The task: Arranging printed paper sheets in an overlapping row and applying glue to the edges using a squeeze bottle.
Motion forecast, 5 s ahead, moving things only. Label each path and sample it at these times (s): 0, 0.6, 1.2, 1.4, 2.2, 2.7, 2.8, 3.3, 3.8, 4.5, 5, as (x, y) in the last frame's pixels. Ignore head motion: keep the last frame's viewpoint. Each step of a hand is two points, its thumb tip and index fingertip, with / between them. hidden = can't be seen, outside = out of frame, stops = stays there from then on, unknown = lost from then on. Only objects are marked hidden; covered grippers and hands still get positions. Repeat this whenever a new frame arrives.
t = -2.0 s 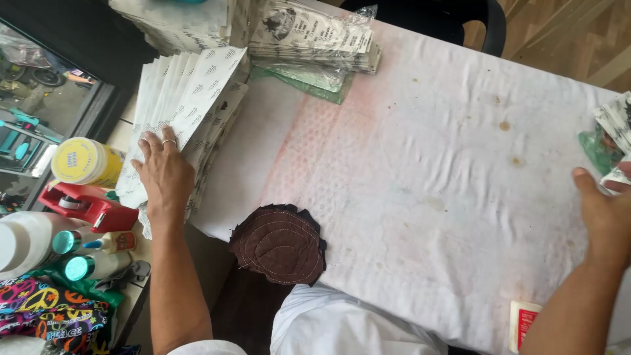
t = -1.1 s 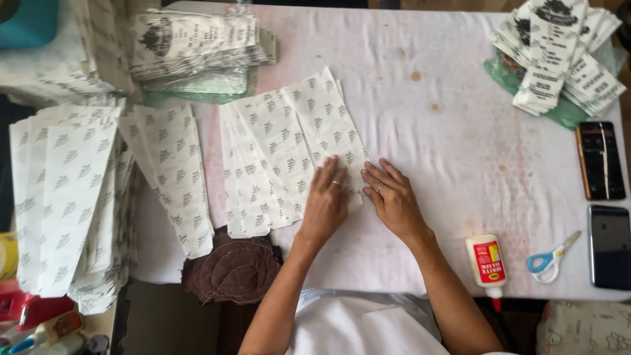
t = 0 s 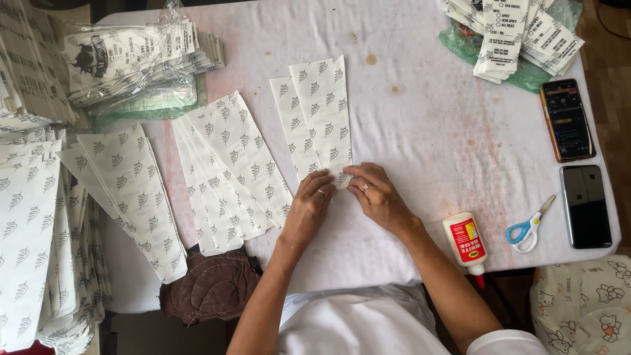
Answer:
printed white tapered paper sheet: (325, 116) (329, 117) (415, 116) (452, 118) (463, 121) (463, 121) (463, 121) (463, 121) (467, 122) (469, 124) (469, 128)
printed white tapered paper sheet: (293, 123) (294, 125) (345, 117) (375, 117) (401, 120) (402, 119) (402, 118) (400, 118) (411, 120) (423, 125) (423, 125)
printed white tapered paper sheet: (242, 156) (242, 156) (242, 156) (242, 156) (242, 156) (242, 156) (242, 156) (242, 156) (242, 156) (242, 156) (347, 121)
left hand: (335, 188)/(334, 186) (327, 187)/(327, 177) (362, 185)/(362, 167) (390, 183)/(389, 164) (409, 198)/(408, 194) (412, 192)/(409, 192) (410, 191)/(407, 191) (400, 189)/(408, 181) (416, 188)/(430, 176) (364, 189)/(381, 167) (364, 179)/(363, 157)
right hand: (347, 186)/(351, 187) (361, 178)/(351, 174) (415, 190)/(411, 170) (452, 192)/(446, 172) (423, 198)/(424, 193) (425, 191)/(428, 195) (423, 191)/(428, 196) (430, 190)/(424, 188) (460, 188)/(460, 167) (458, 191)/(459, 167) (412, 196)/(412, 173)

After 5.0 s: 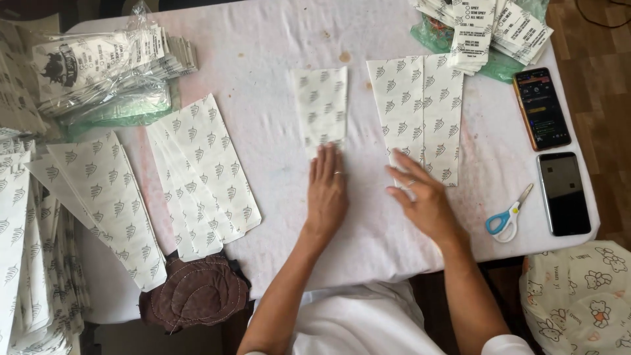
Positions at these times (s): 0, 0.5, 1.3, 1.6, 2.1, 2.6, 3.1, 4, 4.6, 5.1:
printed white tapered paper sheet: (323, 118) (328, 125) (328, 127) (327, 126) (328, 125) (365, 116) (369, 121) stops
printed white tapered paper sheet: (212, 163) (212, 163) (212, 163) (212, 163) (212, 163) (212, 163) (212, 163) (328, 118) stops
left hand: (341, 176)/(339, 154) (337, 205)/(337, 196) (341, 205)/(337, 205) (338, 200)/(336, 202) (333, 201)/(334, 193) (361, 190)/(372, 170) (358, 192)/(367, 171) (353, 169)/(345, 146) (338, 198)/(336, 191) (340, 192)/(337, 191)
right hand: (387, 190)/(386, 167) (349, 204)/(349, 196) (352, 206)/(352, 201) (351, 201)/(354, 201) (358, 199)/(355, 198) (407, 188)/(405, 173) (405, 188)/(406, 171) (370, 190)/(369, 174) (350, 198)/(351, 192) (348, 189)/(351, 190)

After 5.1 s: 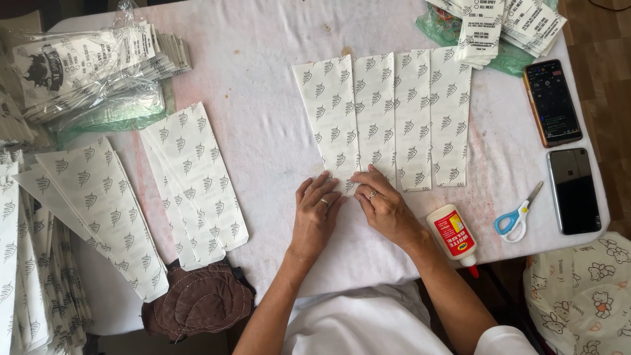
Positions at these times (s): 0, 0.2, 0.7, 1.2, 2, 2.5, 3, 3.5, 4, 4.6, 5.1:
printed white tapered paper sheet: (203, 173) (203, 173) (203, 173) (239, 143) (296, 128) (294, 128) (294, 127) (293, 127) (293, 127) (299, 131) (299, 131)
printed white tapered paper sheet: hidden hidden hidden (195, 177) (195, 177) (195, 177) (195, 177) (195, 177) (195, 177) (221, 153) (260, 130)
left hand: (345, 196)/(341, 195) (343, 192)/(340, 192) (333, 196)/(337, 187) (261, 208)/(258, 168) (307, 205)/(307, 191) (310, 205)/(307, 196) (309, 197)/(306, 195) (306, 197)/(304, 194) (300, 196)/(304, 191) (255, 215)/(251, 177) (276, 179)/(273, 161)
right hand: (353, 193)/(357, 194) (353, 194)/(357, 195) (356, 193)/(352, 188) (361, 195)/(345, 185) (341, 196)/(327, 187) (321, 204)/(322, 199) (319, 197)/(324, 198) (319, 197)/(323, 198) (315, 196)/(319, 192) (331, 197)/(314, 191) (329, 197)/(312, 190)

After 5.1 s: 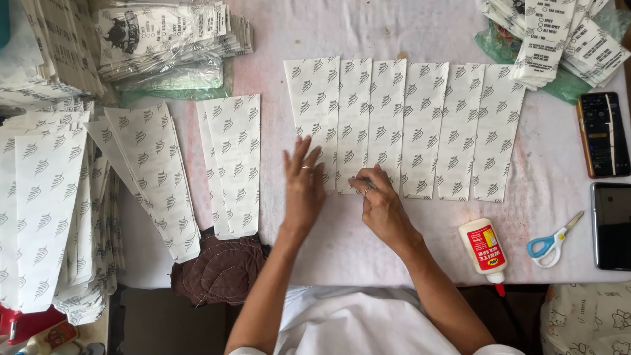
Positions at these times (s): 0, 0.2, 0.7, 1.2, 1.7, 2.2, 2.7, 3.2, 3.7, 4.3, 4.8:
printed white tapered paper sheet: (237, 164) (237, 164) (237, 164) (237, 164) (237, 164) (232, 154) (284, 115) (281, 121) stops
left hand: (320, 166)/(321, 148) (315, 196)/(320, 183) (314, 196)/(314, 186) (315, 191)/(313, 185) (313, 188)/(313, 184) (249, 197)/(254, 170) (294, 161)/(299, 132) (285, 192)/(284, 177) (286, 195)/(283, 179) (282, 196)/(281, 186) (280, 194)/(280, 187)
right hand: (366, 193)/(350, 183) (349, 192)/(335, 182) (326, 195)/(327, 191) (324, 192)/(327, 192) (322, 188)/(325, 186) (331, 192)/(315, 181) (329, 190)/(312, 180) (329, 191)/(314, 181) (302, 194)/(294, 182) (292, 195)/(296, 194) (293, 190)/(295, 193)

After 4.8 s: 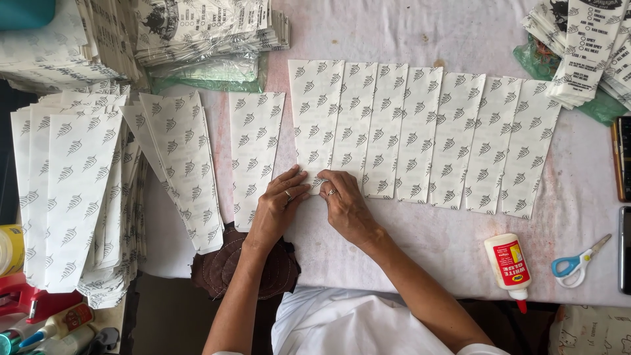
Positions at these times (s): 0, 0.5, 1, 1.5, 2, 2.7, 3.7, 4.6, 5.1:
printed white tapered paper sheet: (255, 156) (255, 156) (255, 156) (258, 142) (275, 116) (272, 126) stops
stack of printed wrappers in plastic: (210, 30) (210, 30) (210, 30) (210, 30) (210, 30) (210, 30) (210, 30) (209, 21) (206, 12)
left hand: (310, 194)/(310, 187) (314, 189)/(309, 186) (308, 189)/(309, 181) (266, 188)/(271, 162) (288, 155)/(290, 130) (277, 198)/(276, 185) (272, 187)/(272, 184) (204, 69)/(216, 33) (197, 67)/(211, 17)
right hand: (321, 191)/(323, 194) (321, 190)/(322, 194) (318, 190)/(321, 191) (326, 192)/(313, 184) (326, 192)/(311, 183) (287, 198)/(285, 189) (284, 187)/(286, 189) (289, 188)/(283, 179) (288, 188)/(281, 179)

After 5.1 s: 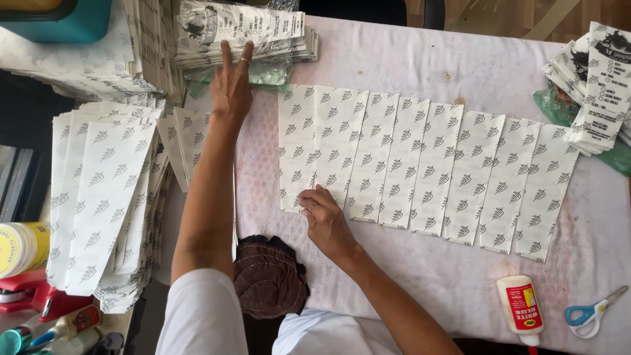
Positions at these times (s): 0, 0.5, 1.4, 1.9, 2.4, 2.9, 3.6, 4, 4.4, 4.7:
printed white tapered paper sheet: (193, 143) (214, 160) (271, 131) (269, 154) (270, 151) stops
small bunch of printed paper sheets: (172, 148) (172, 148) (172, 148) (172, 148) (172, 148) (172, 148) (172, 148) (210, 173) (211, 155) (212, 146)
left hand: (229, 85)/(248, 42) (242, 198)/(220, 182) (279, 158)/(271, 138) (255, 223)/(260, 208) (268, 213)/(269, 193) (256, 221)/(258, 215) (257, 213)/(258, 210) (212, 200)/(200, 190) (198, 182)/(185, 171) (199, 170)/(183, 163)
right hand: (305, 209)/(299, 199) (304, 211)/(298, 206) (306, 207)/(297, 203) (259, 229)/(257, 213) (289, 213)/(294, 195) (267, 222)/(268, 213) (271, 214)/(271, 215) (272, 214)/(264, 209) stops

